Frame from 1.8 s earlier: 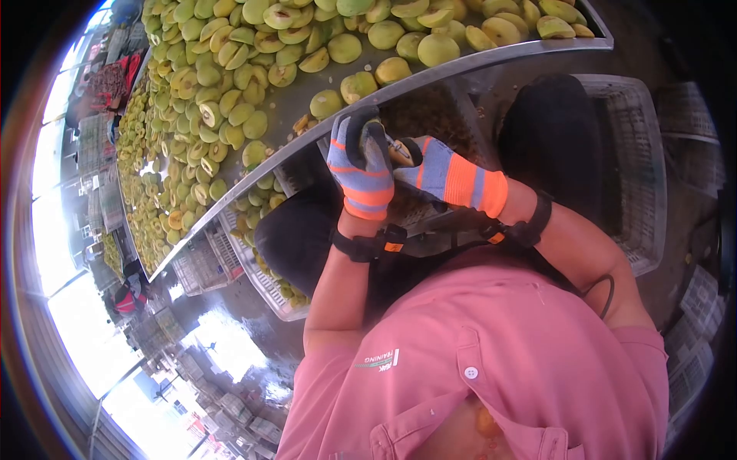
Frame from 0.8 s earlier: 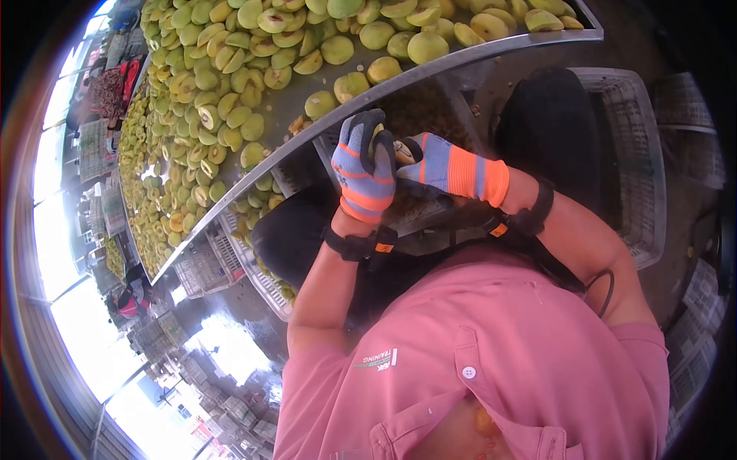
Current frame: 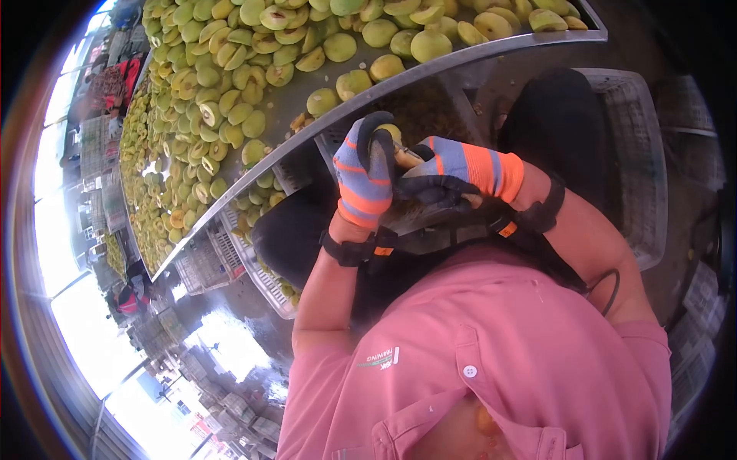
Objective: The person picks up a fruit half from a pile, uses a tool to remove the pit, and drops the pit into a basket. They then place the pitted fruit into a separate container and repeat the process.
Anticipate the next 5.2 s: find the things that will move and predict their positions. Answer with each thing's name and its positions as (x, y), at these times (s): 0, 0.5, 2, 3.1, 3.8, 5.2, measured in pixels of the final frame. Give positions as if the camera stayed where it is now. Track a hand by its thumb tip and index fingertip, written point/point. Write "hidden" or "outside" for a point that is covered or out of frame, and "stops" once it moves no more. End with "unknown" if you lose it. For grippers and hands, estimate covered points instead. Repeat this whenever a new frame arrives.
wooden-handled pitting tool: (407, 159) (412, 158) (396, 155) (402, 164) (400, 166) (418, 140)
yellow-green fruit half: (389, 137) (397, 138) (262, 205) (266, 265) hidden hidden
left hand: (386, 135)/(389, 119) (392, 129)/(399, 123) (274, 203)/(246, 188) (276, 258)/(265, 255) (240, 276)/(237, 272) (321, 97)/(308, 87)
right hand: (403, 185)/(417, 194) (409, 184)/(419, 189) (385, 175)/(396, 180) (393, 182)/(406, 182) (397, 188)/(400, 189) (415, 153)/(414, 147)

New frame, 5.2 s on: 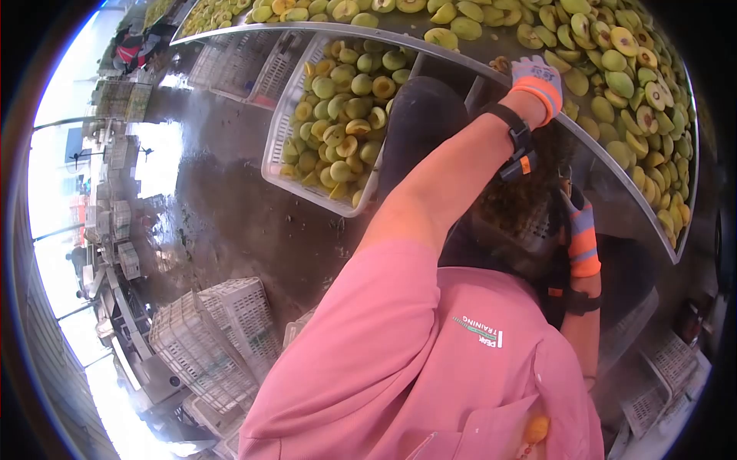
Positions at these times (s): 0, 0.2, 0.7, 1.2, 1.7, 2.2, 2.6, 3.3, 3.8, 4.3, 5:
wooden-handled pitting tool: (565, 184) (556, 182) (561, 184) (576, 178) (590, 168) (575, 166) (579, 169) (569, 173) (580, 184) (574, 187) (607, 199)
yellow fruit half: hidden hidden hidden (555, 81) (585, 145) (586, 148) (594, 153) (583, 158) (580, 165) (574, 176) (576, 161)
left hand: (547, 88)/(544, 71) (542, 94)/(537, 89) (540, 89)/(538, 86) (544, 55)/(556, 60) (593, 153)/(599, 137) (590, 129)/(595, 133) (595, 142)/(600, 138) (588, 138)/(590, 149) (594, 144)/(588, 154) (588, 155)/(584, 172) (585, 160)/(583, 141)
right hand: (558, 188)/(554, 183) (550, 187)/(547, 183) (552, 192)/(552, 186) (567, 183)/(565, 171) (581, 174)/(582, 165) (565, 178)/(578, 173) (568, 176)/(568, 172) (562, 189)/(574, 182) (570, 191)/(563, 191) (563, 197)/(560, 195) (596, 213)/(585, 218)

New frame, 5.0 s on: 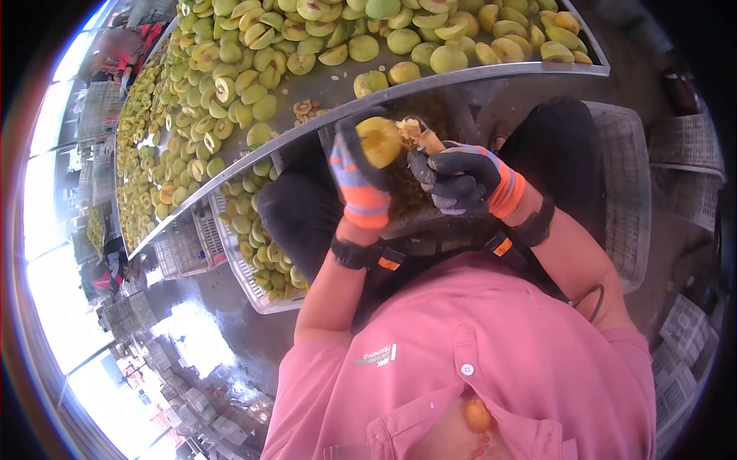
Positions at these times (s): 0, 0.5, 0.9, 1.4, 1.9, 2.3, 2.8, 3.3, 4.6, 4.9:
wooden-handled pitting tool: (427, 140) (404, 162) (405, 170) (402, 169) (410, 157) (435, 101) (428, 99) (417, 124) (399, 131) (399, 134)
yellow fruit half: (378, 141) (232, 218) (249, 259) hidden hidden hidden hidden hidden hidden hidden
green fruit half: hidden hidden hidden hidden hidden hidden hidden hidden (352, 125) (375, 129)
left hand: (379, 134)/(370, 117) (232, 216)/(228, 204) (251, 252)/(251, 249) (226, 158)/(224, 149) (349, 68)/(325, 41) (383, 107)/(358, 39) (369, 107)/(367, 72) (228, 152)/(211, 147) (365, 137)/(344, 122) (377, 135)/(360, 106)
right hand: (427, 167)/(423, 181) (399, 183)/(406, 183) (402, 190)/(405, 188) (403, 188)/(402, 177) (413, 173)/(410, 164) (421, 107)/(416, 121) (419, 107)/(416, 125) (406, 136)/(400, 138) (398, 152)/(394, 137) (396, 154)/(397, 143)

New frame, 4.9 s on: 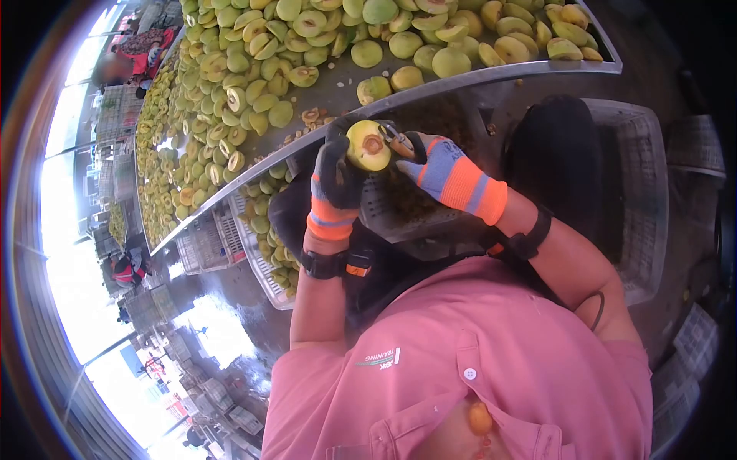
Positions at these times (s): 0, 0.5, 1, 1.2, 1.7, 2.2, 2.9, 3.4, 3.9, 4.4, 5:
wooden-handled pitting tool: (398, 144) (401, 149) (410, 159) (409, 161) (403, 167) (411, 167) (411, 170) (414, 164) (418, 177) (426, 174) (421, 192)
green fruit half: (368, 145) (378, 145) (381, 154) (381, 153) (384, 162) (385, 149) (393, 148) (395, 145) (399, 154) (397, 151) (413, 165)
left hand: (369, 152)/(354, 122) (375, 127)/(371, 117) (391, 148)/(389, 127) (392, 145)/(390, 127) (375, 134)/(390, 133) (392, 134)/(400, 127) (390, 135)/(402, 129) (392, 134)/(403, 120) (394, 145)/(400, 129) (408, 151)/(406, 128) (403, 164)/(412, 142)
right hand: (396, 165)/(397, 153) (398, 170)/(410, 159) (406, 182)/(397, 177) (405, 181)/(398, 174) (405, 186)/(408, 178) (408, 190)/(410, 178) (407, 194)/(416, 184) (411, 191)/(420, 183) (413, 201)/(406, 190) (419, 201)/(417, 202) (426, 214)/(425, 227)

